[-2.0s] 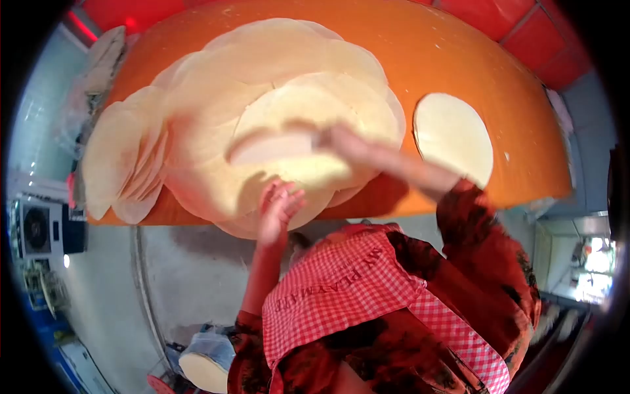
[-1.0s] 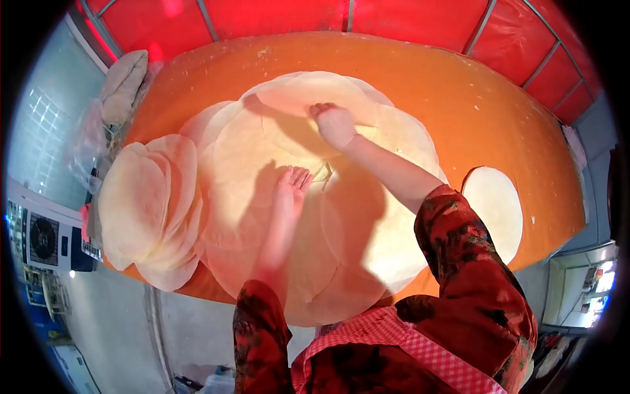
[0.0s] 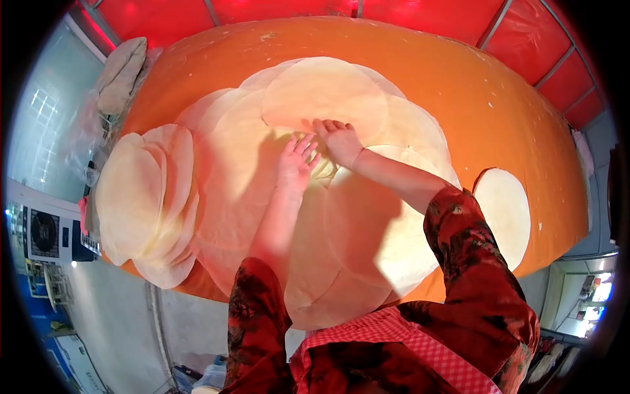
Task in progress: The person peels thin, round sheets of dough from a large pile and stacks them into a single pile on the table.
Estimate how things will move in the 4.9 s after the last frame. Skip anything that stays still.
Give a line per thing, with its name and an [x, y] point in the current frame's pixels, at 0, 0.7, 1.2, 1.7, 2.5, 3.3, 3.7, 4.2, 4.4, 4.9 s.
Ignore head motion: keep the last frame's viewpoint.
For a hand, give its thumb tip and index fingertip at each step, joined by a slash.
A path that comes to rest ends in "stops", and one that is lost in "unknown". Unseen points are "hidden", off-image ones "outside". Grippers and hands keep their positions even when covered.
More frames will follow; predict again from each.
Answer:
stack of round dough sheets: [325, 98] [261, 142] [249, 150] [312, 91] [407, 229] [423, 187] [410, 115] [401, 150] [402, 156] [395, 137]
left hand: [293, 136]/[302, 135] [235, 197]/[231, 198] [219, 185]/[228, 180] [307, 250]/[310, 248] [341, 258]/[340, 256] [349, 226]/[354, 224] [347, 187]/[341, 182] [356, 186]/[356, 186] [356, 183]/[363, 182] [345, 230]/[340, 221]
right hand: [322, 142]/[317, 122] [276, 186]/[275, 183] [249, 203]/[246, 182] [397, 85]/[394, 78] [386, 276]/[386, 270] [458, 189]/[453, 178] [411, 168]/[407, 164] [401, 195]/[399, 189] [396, 207]/[398, 190] [408, 162]/[404, 156]

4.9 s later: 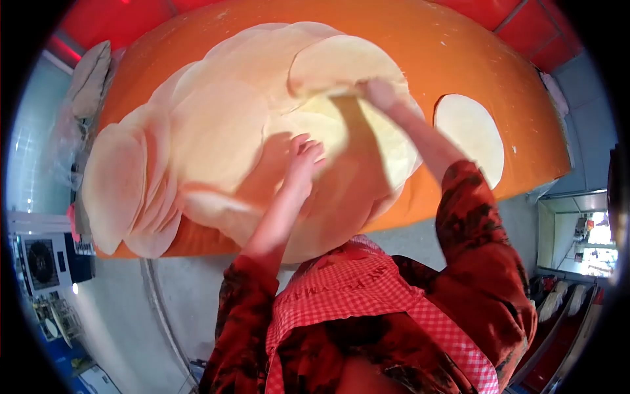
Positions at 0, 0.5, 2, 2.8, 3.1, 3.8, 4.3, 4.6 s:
stack of round dough sheets: [345, 67] [331, 110] [314, 32] [258, 154] [258, 151] [255, 158] [255, 159] [253, 164]
left hand: [310, 144]/[305, 139] [246, 187]/[232, 178] [244, 208]/[226, 204] [229, 204]/[231, 203] [233, 203]/[233, 201] [231, 202]/[231, 203] [232, 203]/[239, 198] [229, 207]/[235, 202]
right hand: [361, 86]/[357, 83] [365, 140]/[363, 138] [363, 14]/[354, 10] [287, 197]/[275, 189] [276, 198]/[268, 187] [265, 216]/[257, 195] [261, 212]/[255, 195] [261, 216]/[251, 198]

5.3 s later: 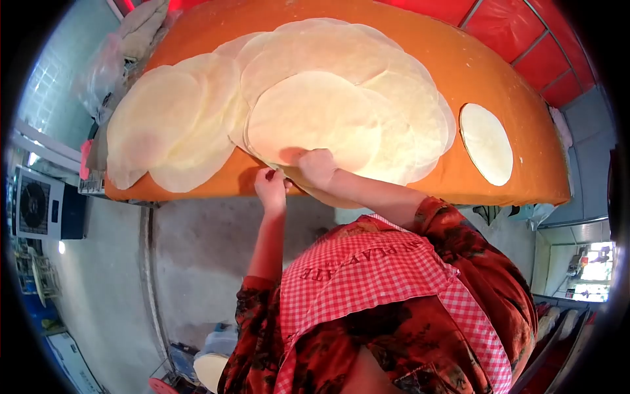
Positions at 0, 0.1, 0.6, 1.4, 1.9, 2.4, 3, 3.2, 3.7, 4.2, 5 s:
stack of round dough sheets: [314, 122] [313, 123] [318, 121] [362, 132] [361, 138] [390, 81] [371, 90] outside [348, 45] [350, 46] [357, 38]
left hand: [279, 170]/[278, 171] [279, 170]/[278, 170] [280, 160]/[278, 157] [322, 181]/[322, 178] [320, 172]/[330, 172] [330, 163]/[342, 167] [358, 83]/[388, 86] [334, 10]/[364, 15] [317, 70]/[323, 79] [319, 68]/[322, 81] [322, 48]/[326, 60]
right hand: [304, 168]/[307, 167] [298, 172]/[300, 168] [301, 165]/[295, 150] [358, 180]/[357, 175] [343, 188]/[349, 178] [407, 80]/[395, 76] [433, 103]/[425, 98] [424, 10]/[410, 3] [356, 74]/[354, 71] [363, 69]/[361, 68] [360, 48]/[352, 41]

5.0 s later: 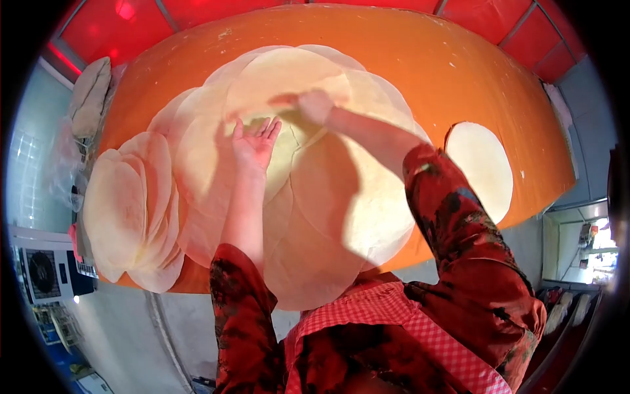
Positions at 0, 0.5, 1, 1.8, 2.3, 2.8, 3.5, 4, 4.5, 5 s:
stack of round dough sheets: [287, 85] [381, 175] [390, 184] [375, 177] [364, 180] [364, 183] [362, 178] [376, 77] [252, 85] [249, 90]
left hand: [241, 121]/[257, 125] [292, 212]/[294, 205] [320, 163]/[324, 144] [273, 182]/[271, 168] [310, 228]/[302, 217] [314, 214]/[310, 209] [316, 208]/[323, 204] [260, 167]/[268, 168] [225, 145]/[234, 144] [222, 140]/[233, 137]
right hand: [294, 100]/[283, 92] [400, 224]/[388, 214] [406, 238]/[397, 228] [364, 226]/[359, 217] [351, 227]/[349, 216] [353, 231]/[351, 219] [348, 238]/[347, 216] [376, 24]/[368, 22] [257, 113]/[254, 107] [255, 130]/[251, 123]

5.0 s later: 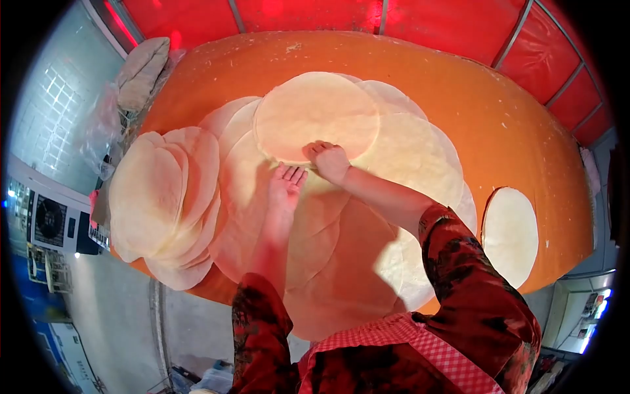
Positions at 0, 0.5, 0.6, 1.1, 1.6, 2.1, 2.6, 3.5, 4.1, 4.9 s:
stack of round dough sheets: [317, 118] [328, 104] [311, 85] [425, 171] [425, 174] [435, 184] [411, 240] [403, 238] [417, 243] [457, 242]
left hand: [279, 162]/[290, 161] [280, 150]/[293, 148] [300, 158]/[311, 159] [363, 194]/[362, 194] [372, 185]/[375, 185] [363, 191]/[378, 195] [369, 262]/[368, 251] [362, 259]/[360, 246] [366, 251]/[360, 241] [323, 233]/[332, 221]
right hand: [315, 160]/[312, 152] [321, 130]/[319, 120] [335, 83]/[335, 80] [420, 214]/[414, 205] [401, 215]/[404, 207] [417, 224]/[418, 219] [462, 232]/[469, 220] [453, 240]/[467, 231] [428, 305]/[440, 289] [511, 219]/[507, 198]

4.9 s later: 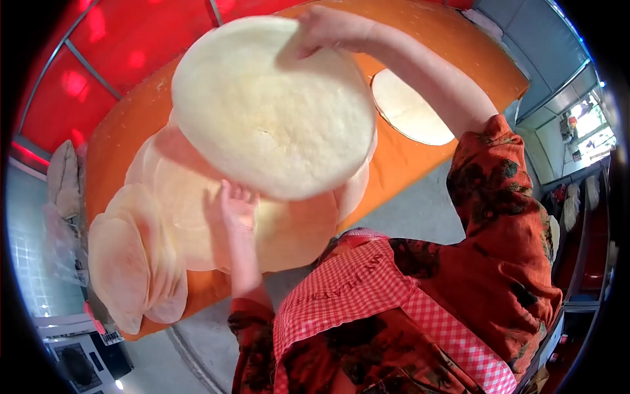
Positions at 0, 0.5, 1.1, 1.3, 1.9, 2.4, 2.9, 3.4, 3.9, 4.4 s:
stack of round dough sheets: [274, 106] [300, 161] [288, 164] [288, 155] [276, 170] [252, 190] [252, 189] [257, 181] [413, 75] [420, 106]
left hand: [219, 183]/[229, 175] [256, 189]/[252, 187] [234, 184]/[233, 180] [230, 195]/[248, 187] [264, 220]/[255, 213] [222, 233]/[215, 227] [224, 235]/[221, 229] [229, 228]/[220, 223] [363, 82]/[352, 71] [384, 119]/[379, 117]
right hand: [298, 59]/[292, 53] [339, 121]/[343, 123] [327, 122]/[325, 118] [337, 142]/[335, 139] [322, 124]/[314, 129] [274, 132]/[271, 133] [280, 142]/[288, 143] [287, 141]/[285, 129] [458, 61]/[452, 54] [451, 103]/[447, 99]

